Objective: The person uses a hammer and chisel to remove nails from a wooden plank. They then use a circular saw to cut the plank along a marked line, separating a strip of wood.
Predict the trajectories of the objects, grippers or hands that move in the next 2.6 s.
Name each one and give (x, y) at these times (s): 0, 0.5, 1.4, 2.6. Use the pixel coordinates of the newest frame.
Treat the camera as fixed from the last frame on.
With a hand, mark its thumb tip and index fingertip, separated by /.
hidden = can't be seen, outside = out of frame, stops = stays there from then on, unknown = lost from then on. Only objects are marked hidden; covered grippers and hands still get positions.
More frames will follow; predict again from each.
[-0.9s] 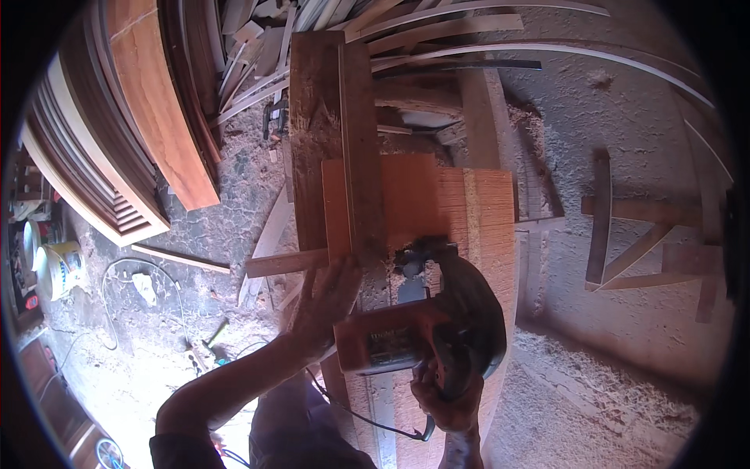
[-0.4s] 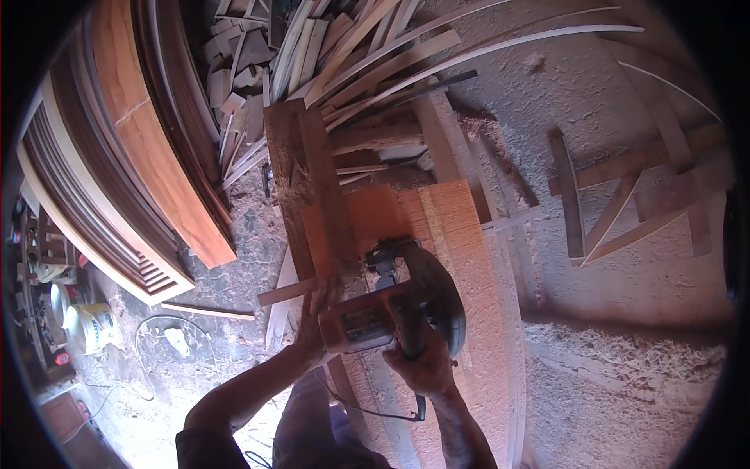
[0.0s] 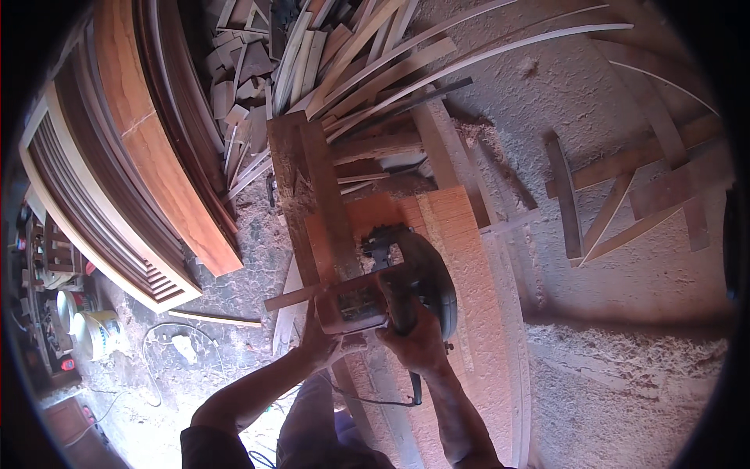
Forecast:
red and black circular saw: (389, 293) (383, 274) (373, 237) (358, 191)
left hand: (351, 313)/(350, 291) (357, 310)/(352, 289) (362, 353)/(343, 293) (361, 348)/(345, 296)
right hand: (379, 331)/(392, 308) (375, 312)/(386, 294) (362, 267)/(374, 248) (348, 212)/(356, 196)

